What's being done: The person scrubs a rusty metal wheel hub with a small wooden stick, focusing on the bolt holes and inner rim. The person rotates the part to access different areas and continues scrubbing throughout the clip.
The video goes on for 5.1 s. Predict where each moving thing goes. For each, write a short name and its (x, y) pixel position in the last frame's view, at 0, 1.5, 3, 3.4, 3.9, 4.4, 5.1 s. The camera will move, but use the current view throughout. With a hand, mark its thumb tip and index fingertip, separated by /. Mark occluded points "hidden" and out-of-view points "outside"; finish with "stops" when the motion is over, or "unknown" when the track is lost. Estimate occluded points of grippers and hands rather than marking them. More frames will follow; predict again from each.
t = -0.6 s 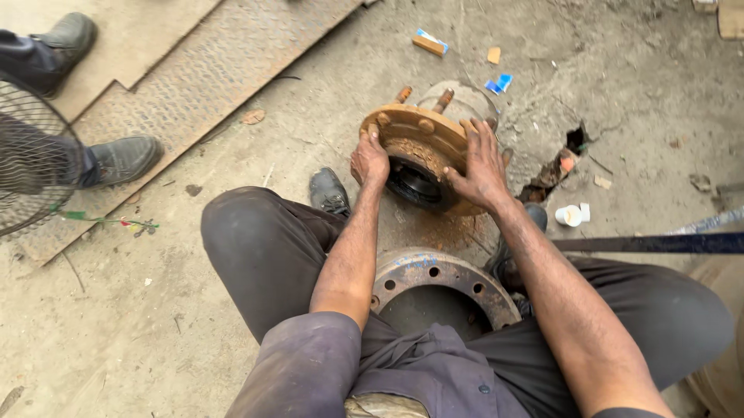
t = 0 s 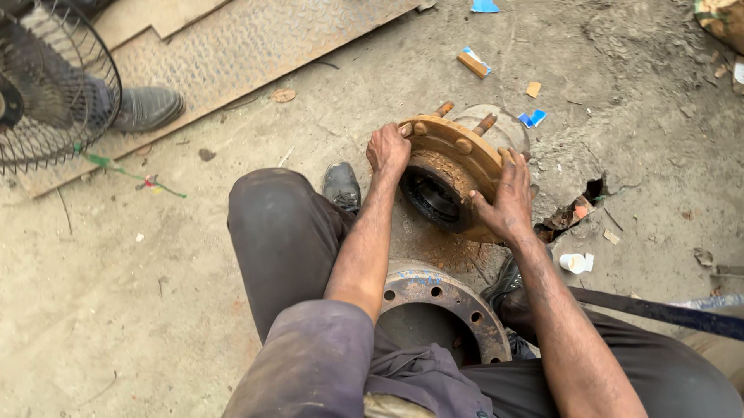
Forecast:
small wooden stick: (405, 130) (403, 128) (394, 132) (388, 129) (403, 127) (402, 130) (390, 131)
left hand: (402, 128)/(398, 135) (398, 134)/(400, 135) (391, 137)/(392, 135) (385, 134)/(390, 141) (395, 131)/(400, 132) (392, 132)/(397, 136) (384, 128)/(386, 137)

